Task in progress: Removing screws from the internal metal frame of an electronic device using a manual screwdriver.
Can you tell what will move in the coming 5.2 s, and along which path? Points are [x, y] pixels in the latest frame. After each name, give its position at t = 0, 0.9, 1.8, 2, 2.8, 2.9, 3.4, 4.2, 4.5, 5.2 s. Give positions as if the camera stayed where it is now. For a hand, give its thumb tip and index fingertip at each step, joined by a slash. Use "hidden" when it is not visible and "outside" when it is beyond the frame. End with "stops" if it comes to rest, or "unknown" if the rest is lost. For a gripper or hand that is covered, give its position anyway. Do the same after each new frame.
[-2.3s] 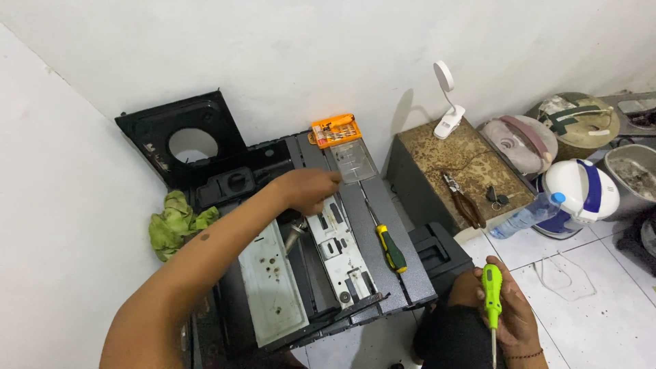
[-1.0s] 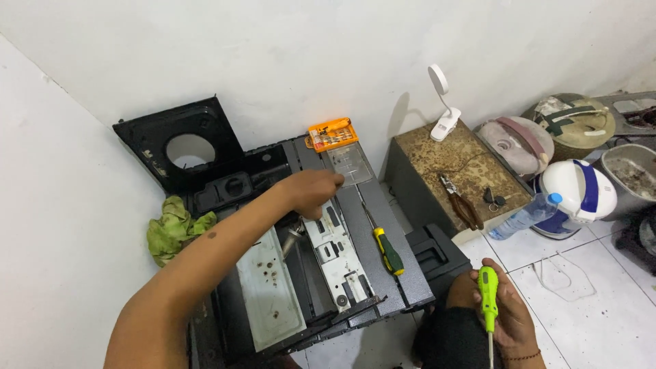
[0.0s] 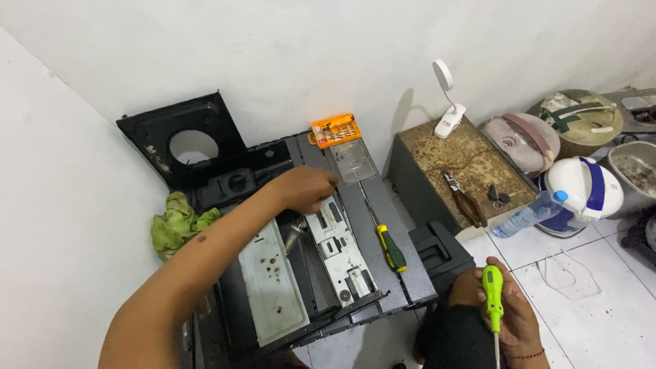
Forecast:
lime green screwdriver: [494, 298] [495, 301] [493, 301] [489, 300] [336, 340] [339, 326] [325, 319] [326, 316] [330, 323] [331, 324]
left hand: [317, 197]/[317, 199] [316, 195]/[318, 196] [322, 208]/[328, 206] [329, 213]/[336, 205] [331, 350]/[323, 335] [339, 338]/[323, 320] [323, 329]/[313, 324] [322, 325]/[310, 325] [324, 330]/[313, 321] [324, 331]/[315, 323]
right hand: [506, 286]/[490, 259] [506, 288]/[490, 261] [506, 288]/[489, 260] [501, 286]/[486, 260] [390, 288]/[387, 266] [384, 259]/[383, 244] [344, 223]/[336, 210] [341, 212]/[341, 212] [361, 168]/[357, 166] [364, 166]/[358, 165]

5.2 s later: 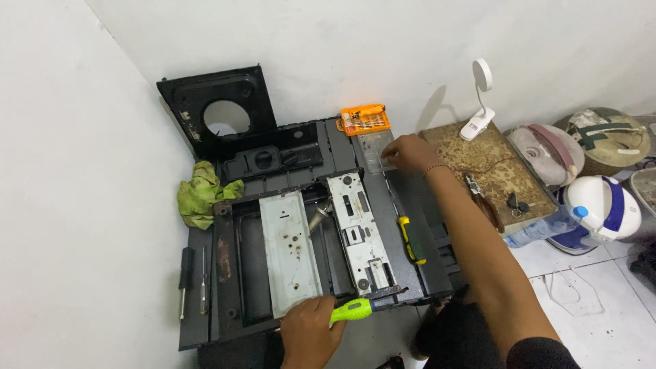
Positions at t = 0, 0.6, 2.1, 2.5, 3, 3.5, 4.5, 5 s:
lime green screwdriver: [347, 312] [349, 307] outside outside [382, 365] [314, 228] [282, 209] [297, 197]
black portable stove frame with silver plates: [304, 246] [305, 244] [300, 259] stops
left hand: [339, 318]/[332, 309] [342, 313]/[332, 304] outside outside/[340, 364] outside/[326, 367] [269, 260]/[255, 246] [278, 260]/[264, 230] [279, 261]/[264, 229]
right hand: [392, 160]/[386, 158] [390, 159]/[390, 156] outside outside outside/[393, 360] [311, 224]/[324, 193] [266, 211]/[280, 184] [280, 192]/[303, 170]

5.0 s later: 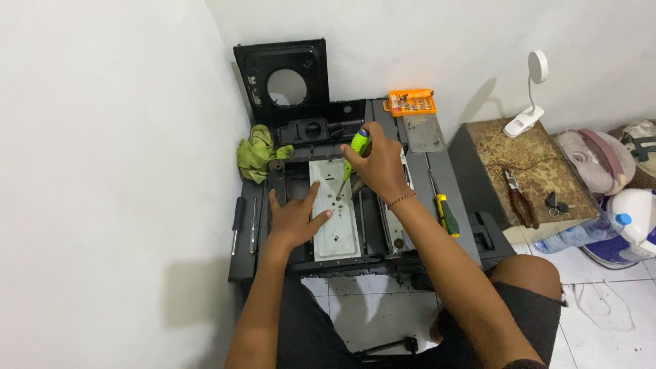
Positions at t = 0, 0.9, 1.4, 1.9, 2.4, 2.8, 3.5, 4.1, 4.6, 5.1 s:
lime green screwdriver: [355, 152] [346, 169] [341, 178] [339, 182] [339, 179] [342, 180] [334, 189] [246, 212] stops
dark green and yellow screwdriver: [444, 207] [444, 207] [444, 207] [444, 207] [444, 207] [444, 207] [444, 207] [444, 207] [446, 214] [404, 184]
left hand: [328, 211]/[315, 183] [327, 210]/[315, 185] [328, 212]/[315, 187] [329, 211]/[315, 186] [329, 210]/[316, 184] [329, 211]/[316, 186] [326, 209]/[314, 186] [248, 227]/[243, 218] [253, 230]/[246, 230] [247, 232]/[247, 232]
right hand: [341, 145]/[364, 128] [315, 151]/[346, 168] [330, 137]/[355, 161] [328, 147]/[351, 166] [330, 161]/[344, 157] [336, 153]/[349, 161] [338, 170]/[342, 166] [471, 202]/[485, 208] [442, 228]/[456, 227] [414, 175]/[422, 173]

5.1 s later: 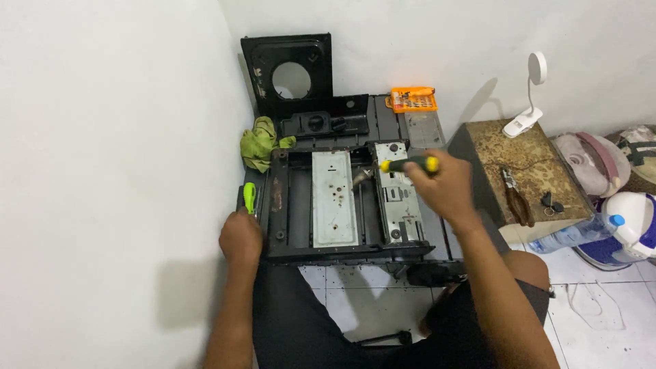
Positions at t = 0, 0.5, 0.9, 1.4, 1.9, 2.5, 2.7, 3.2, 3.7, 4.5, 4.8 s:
dark green and yellow screwdriver: [400, 165] [369, 165] [375, 166] [374, 166] [339, 151] [335, 146] [334, 145] [339, 144] [338, 156] [338, 154] [342, 163]
left hand: [247, 219]/[247, 219] [285, 198]/[279, 191] [335, 199]/[334, 181] [335, 199]/[338, 186] [332, 188]/[330, 171] [343, 167]/[341, 172] [349, 170]/[343, 168] [351, 168]/[341, 158] [357, 171]/[343, 165] [350, 175]/[341, 156] [352, 184]/[344, 168]
right hand: [410, 165]/[418, 164] [380, 167]/[385, 166] [383, 166]/[388, 166] [381, 164]/[388, 165] [328, 134]/[356, 148] [331, 162]/[337, 142] [335, 155]/[346, 154] [330, 139]/[352, 148] [337, 153]/[351, 152] [330, 149]/[351, 155] [340, 150]/[330, 127]

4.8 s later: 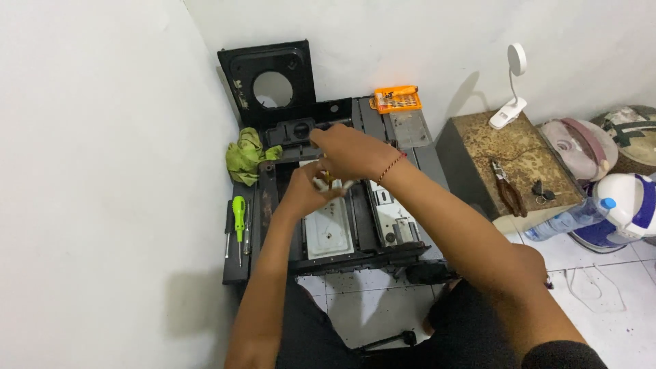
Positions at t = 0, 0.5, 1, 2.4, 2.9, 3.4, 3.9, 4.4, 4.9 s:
dark green and yellow screwdriver: [327, 174] [342, 146] [404, 224] hidden hidden [432, 124] [504, 237] [499, 263] [500, 258]
left hand: [343, 190]/[334, 173] [324, 191]/[328, 186] [377, 211]/[376, 219] [321, 306]/[328, 305] [320, 297]/[330, 301] [320, 292]/[328, 298] [337, 301]/[334, 294] [289, 288]/[270, 279] [287, 282]/[259, 268]
right hand: [326, 157]/[315, 135] [340, 140]/[333, 112] [386, 222]/[384, 216] [414, 141]/[423, 139] [428, 135]/[436, 138] [424, 135]/[430, 137] [501, 217]/[495, 201] [513, 249]/[481, 243] [515, 249]/[484, 246]

